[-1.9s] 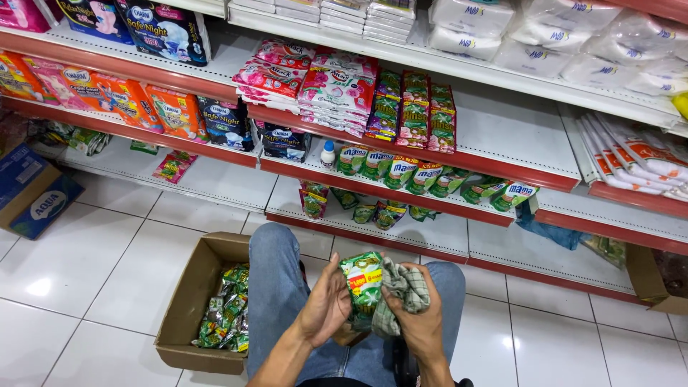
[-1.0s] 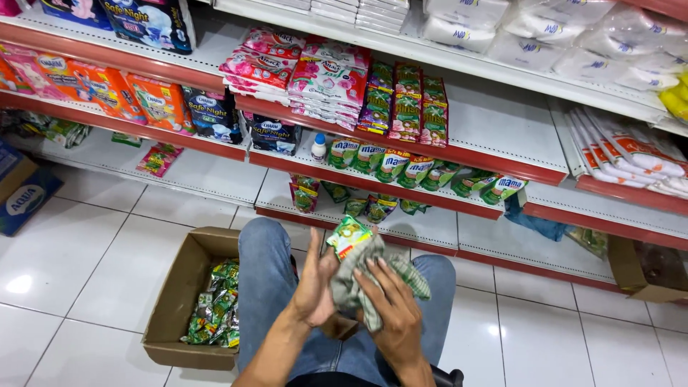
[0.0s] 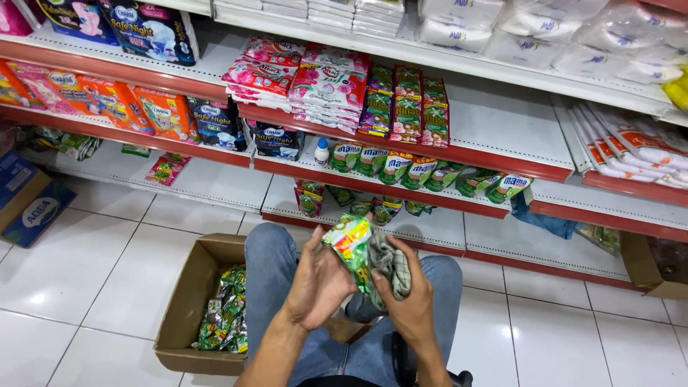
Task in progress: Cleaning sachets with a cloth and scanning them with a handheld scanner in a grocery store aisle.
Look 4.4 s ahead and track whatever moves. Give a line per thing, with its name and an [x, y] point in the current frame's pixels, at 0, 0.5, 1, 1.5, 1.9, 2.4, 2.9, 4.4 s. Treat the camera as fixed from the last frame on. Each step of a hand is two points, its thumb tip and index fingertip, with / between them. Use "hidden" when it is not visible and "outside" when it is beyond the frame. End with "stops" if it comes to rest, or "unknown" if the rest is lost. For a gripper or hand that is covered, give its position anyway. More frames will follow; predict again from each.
green detergent sachet strip: [350, 247] [352, 255] [336, 239] [339, 241] [340, 244] [352, 256] [363, 285] [368, 273]
grey-green checked cloth: [389, 267] [388, 263] [364, 269] [366, 278] [364, 270] [392, 278] [385, 266] [409, 274]
left hand: [317, 229]/[369, 220] [343, 251]/[367, 239] [320, 239]/[354, 228] [318, 240]/[351, 229] [330, 252]/[361, 245] [317, 231]/[353, 225] [345, 257]/[370, 258] [348, 282]/[353, 286]
right hand: [377, 275]/[390, 241] [382, 269]/[394, 245] [353, 293]/[357, 257] [346, 303]/[345, 276] [358, 289]/[360, 258] [375, 283]/[386, 257] [382, 272]/[389, 247] [398, 290]/[398, 264]

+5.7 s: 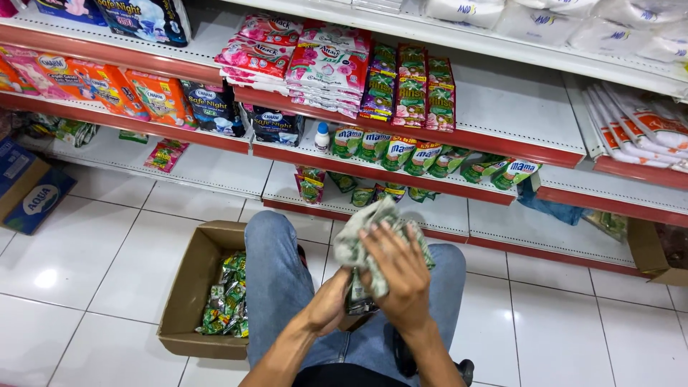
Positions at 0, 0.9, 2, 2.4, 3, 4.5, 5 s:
green detergent sachet strip: [358, 292] [344, 227] [351, 232] [341, 260] [344, 225] [355, 246] [335, 253]
grey-green checked cloth: [376, 242] [364, 252] [373, 274] [368, 251] [366, 257] [398, 259] [362, 250]
left hand: [352, 262]/[381, 266] [331, 241]/[362, 231] [336, 252]/[357, 251] [324, 247]/[363, 240] [311, 236]/[358, 228] [335, 234]/[360, 229] [318, 236]/[359, 234]
right hand: [359, 264]/[362, 236] [351, 259]/[367, 223] [360, 287]/[384, 250] [345, 268]/[355, 235] [343, 273]/[357, 241] [391, 265]/[408, 241] [348, 267]/[347, 236]

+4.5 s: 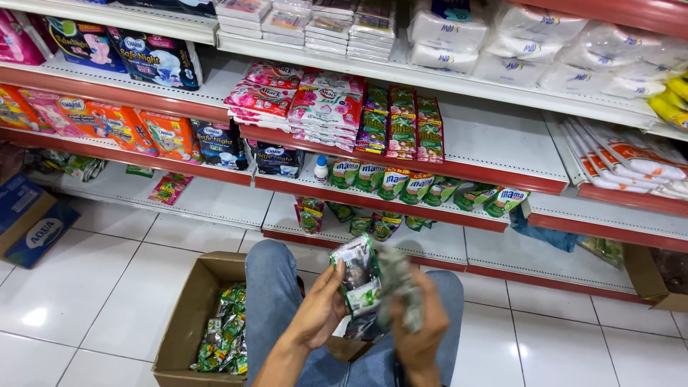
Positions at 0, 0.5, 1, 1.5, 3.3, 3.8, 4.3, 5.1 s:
green detergent sachet strip: [358, 274] [339, 281] [338, 265] [342, 281] [352, 281] [358, 286] [364, 274] [334, 256]
grey-green checked cloth: [399, 286] [365, 277] [371, 276] [391, 310] [402, 284] hidden hidden [374, 285]
left hand: [339, 262]/[363, 259] [323, 265]/[362, 264] [329, 272]/[365, 268] [282, 255]/[340, 246] [313, 267]/[344, 260] [331, 274]/[358, 277] [337, 276]/[366, 275] [308, 264]/[346, 250]
right hand: [392, 291]/[408, 269] [351, 294]/[351, 263] [357, 290]/[358, 262] [382, 308]/[390, 288] [385, 291]/[386, 269] unknown

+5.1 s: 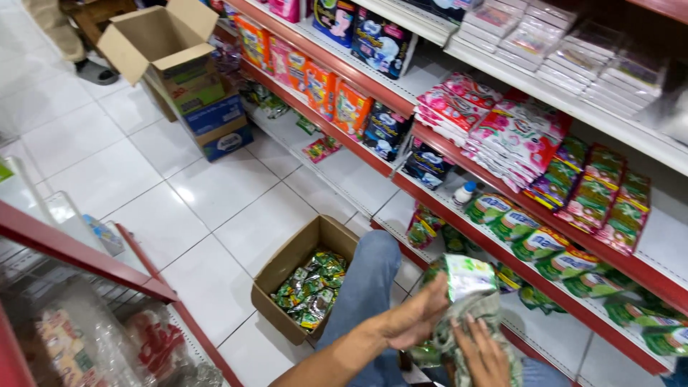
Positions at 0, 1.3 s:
green detergent sachet strip: [464, 284] [452, 272]
grey-green checked cloth: [478, 333] [467, 320]
right hand: [453, 355]/[463, 320] [443, 344]/[457, 308]

